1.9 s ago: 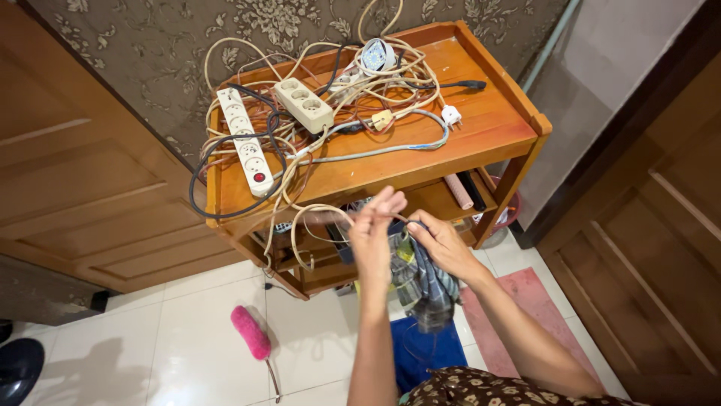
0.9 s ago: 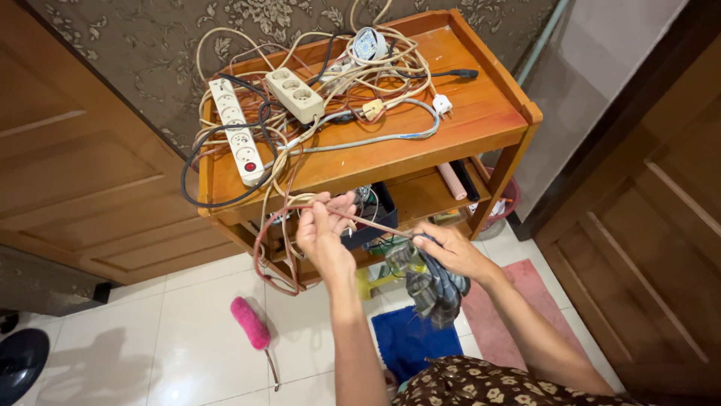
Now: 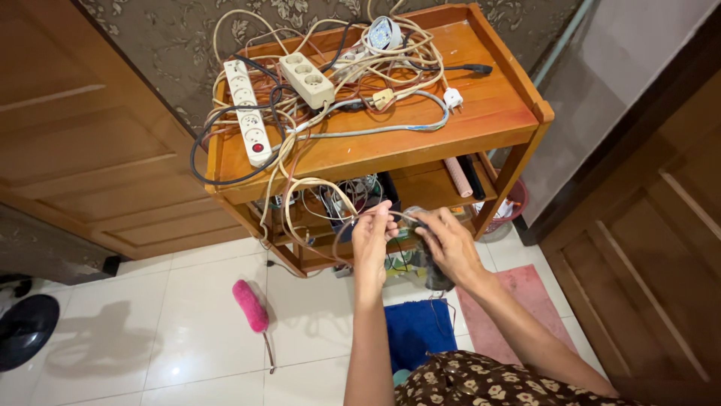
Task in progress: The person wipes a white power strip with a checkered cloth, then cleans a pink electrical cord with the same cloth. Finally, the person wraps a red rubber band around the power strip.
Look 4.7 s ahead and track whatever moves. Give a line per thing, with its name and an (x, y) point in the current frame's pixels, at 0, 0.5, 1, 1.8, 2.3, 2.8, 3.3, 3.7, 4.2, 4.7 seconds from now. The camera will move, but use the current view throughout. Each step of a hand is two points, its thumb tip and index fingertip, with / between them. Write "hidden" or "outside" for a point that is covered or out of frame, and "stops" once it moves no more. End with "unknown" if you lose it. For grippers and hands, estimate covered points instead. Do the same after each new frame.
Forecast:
checkered cloth: (433, 262) (412, 269) (412, 269) (424, 281) (395, 258) (385, 268) (386, 260) (378, 258) (410, 277) (400, 268)
pink electrical cord: (401, 215) (395, 218) (399, 211) (366, 223) (365, 200) (335, 209) (351, 200) (347, 192) (333, 215) (360, 207)
left hand: (382, 210)/(389, 204) (400, 223)/(394, 206) (408, 222)/(409, 209) (334, 202)/(328, 192) (356, 188)/(359, 177) (301, 186)/(307, 179) (328, 180)/(330, 169) (342, 191)/(348, 185) (273, 186)/(274, 178) (333, 187)/(337, 180)
right hand: (419, 231)/(415, 212) (420, 233)/(409, 216) (413, 244)/(409, 231) (420, 252)/(413, 246) (387, 221)/(379, 213) (379, 237)/(373, 233) (386, 225)/(379, 218) (372, 220)/(366, 214) (402, 245)/(396, 242) (399, 239)/(391, 232)

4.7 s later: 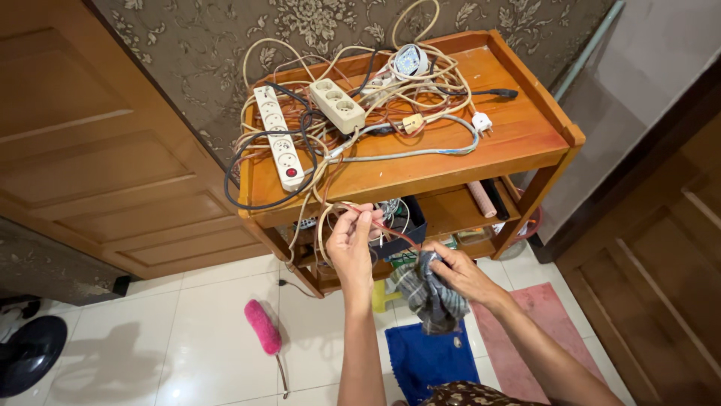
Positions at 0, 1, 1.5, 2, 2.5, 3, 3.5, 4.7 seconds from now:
checkered cloth: (430, 293) (444, 301) (421, 279) (438, 293) (428, 288) (426, 282) (454, 301) (450, 295)
pink electrical cord: (390, 231) (361, 239) (393, 223) (370, 236) (407, 237) (398, 223) (390, 237) (399, 231)
left hand: (365, 212)/(368, 205) (306, 220)/(306, 212) (388, 221)/(395, 215) (318, 212)/(324, 206) (401, 223)/(404, 212) (401, 226)/(408, 225) (341, 211)/(351, 209) (377, 210)/(372, 200)
right hand: (429, 263)/(419, 256) (432, 269)/(425, 264) (415, 243)/(408, 239) (433, 265)/(426, 259) (429, 254)/(424, 248) (419, 241)/(404, 227) (448, 268)/(438, 263) (449, 261)/(440, 253)

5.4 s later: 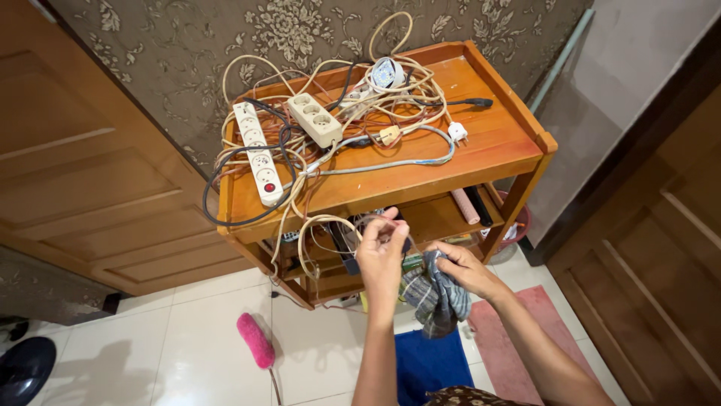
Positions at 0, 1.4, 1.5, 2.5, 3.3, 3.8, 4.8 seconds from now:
checkered cloth: (437, 295) (406, 302) (403, 304) (440, 312) (457, 313) (476, 312) (456, 311)
pink electrical cord: (403, 235) (378, 246) (376, 246) (374, 250) (410, 252) (414, 251) (419, 260)
left hand: (401, 227)/(398, 221) (373, 249)/(371, 238) (378, 253)/(375, 248) (336, 238)/(332, 228) (396, 248)/(394, 242) (390, 247)/(373, 234) (407, 258)/(404, 250)
right hand: (434, 263)/(427, 260) (404, 265)/(395, 261) (402, 266)/(391, 260) (434, 272)/(425, 268) (455, 276)/(446, 272) (468, 278)/(456, 273) (454, 276)/(445, 276)

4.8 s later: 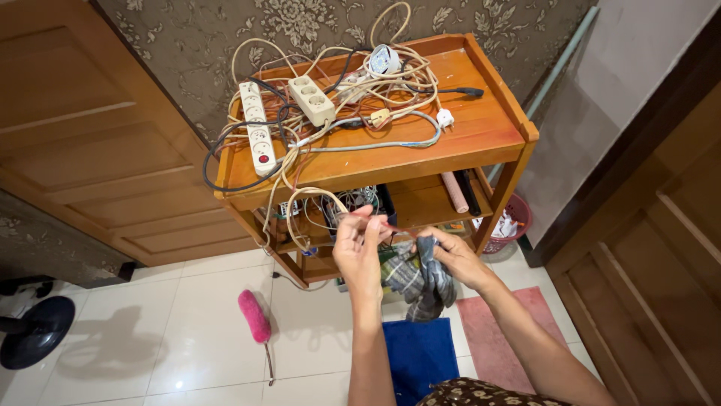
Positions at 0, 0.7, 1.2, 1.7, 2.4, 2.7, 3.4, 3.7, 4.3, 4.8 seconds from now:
checkered cloth: (424, 280) (454, 240) (430, 268) (453, 275) (460, 275) (456, 279) (455, 276) (444, 275) (451, 198) (403, 101)
pink electrical cord: (390, 228) (391, 219) (391, 216) (418, 222) (415, 227) (405, 223) (404, 227) (381, 214) (345, 191) (340, 197)
left hand: (375, 221)/(373, 215) (377, 213)/(376, 206) (397, 212)/(396, 204) (437, 223)/(440, 221) (424, 226)/(428, 223) (404, 224)/(409, 221) (423, 229)/(419, 218) (398, 213)/(394, 206) (350, 189)/(368, 184) (347, 189)/(367, 202)
right hand: (424, 247)/(417, 247) (482, 202)/(465, 194) (437, 237)/(422, 227) (452, 222)/(440, 220) (452, 228)/(444, 227) (457, 228)/(438, 225) (442, 243)/(444, 236) (433, 244)/(425, 230) (462, 145)/(457, 132) (364, 105)/(373, 92)

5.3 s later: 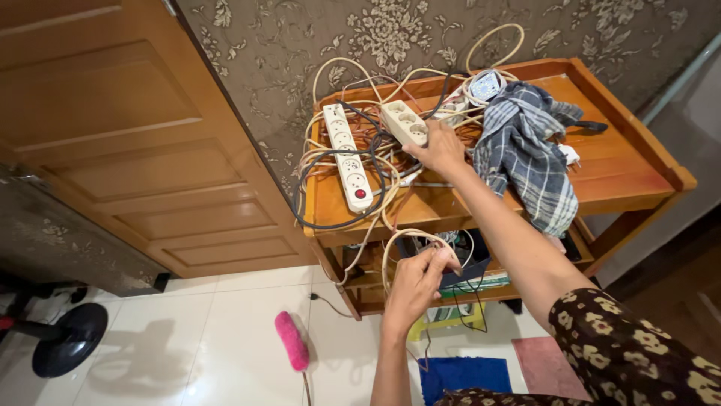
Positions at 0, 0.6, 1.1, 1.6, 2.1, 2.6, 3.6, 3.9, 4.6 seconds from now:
cream three-socket power strip: (406, 125) (444, 100) (515, 146) (543, 239) (606, 340) (565, 401) (496, 396) (500, 385) (538, 394)
pink electrical cord: (430, 250) (454, 265) (475, 289) (510, 335) outside outside (556, 364) outside outside
left hand: (444, 249)/(456, 269) (467, 270)/(472, 296) (490, 298)/(497, 315) (533, 356)/(525, 356) (530, 346)/(535, 351) (510, 359)/(584, 373) outside/(524, 362) (491, 390)/(529, 341) (530, 391)/(547, 321)
right hand: (406, 148)/(429, 124) (461, 132)/(458, 118) (532, 199)/(494, 186) (565, 294)/(548, 225) (640, 363)/(614, 284) (612, 397)/(563, 346) (592, 330)/(579, 316) (568, 334)/(534, 316) (565, 382)/(565, 336)

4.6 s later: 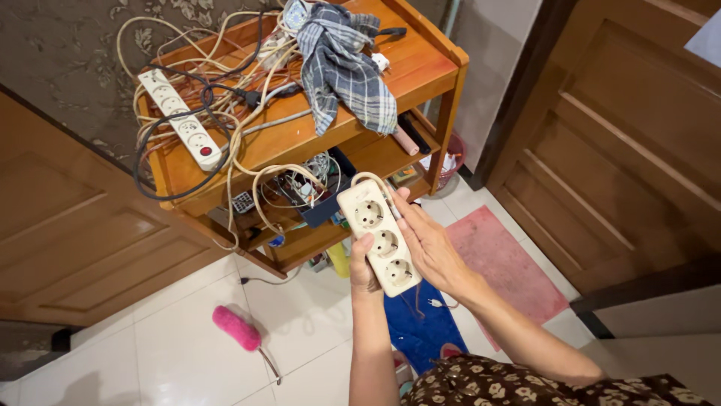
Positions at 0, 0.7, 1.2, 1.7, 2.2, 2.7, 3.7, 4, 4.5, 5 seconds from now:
cream three-socket power strip: (380, 238) (371, 232) (369, 232) (419, 240) (438, 235) (451, 231) (423, 201) (422, 201) (481, 218) (576, 214)
pink electrical cord: (418, 291) (420, 286) (406, 292) (467, 275) (482, 271) (488, 269) (470, 254) (460, 251) (447, 270) (540, 280)
left hand: (371, 238)/(379, 187) (362, 231)/(372, 185) (359, 231)/(367, 190) (426, 244)/(402, 171) (438, 241)/(423, 175) (446, 229)/(446, 192) (423, 204)/(430, 169) (423, 204)/(439, 167) (491, 230)/(508, 202) (580, 226)/(590, 192)
right hand: (400, 223)/(392, 192) (399, 225)/(388, 197) (408, 232)/(400, 214) (432, 203)/(419, 176) (450, 196)/(440, 175) (458, 193)/(449, 171) (445, 197)/(454, 178) (445, 204)/(454, 178) (508, 210)/(514, 195) (613, 214)/(636, 193)

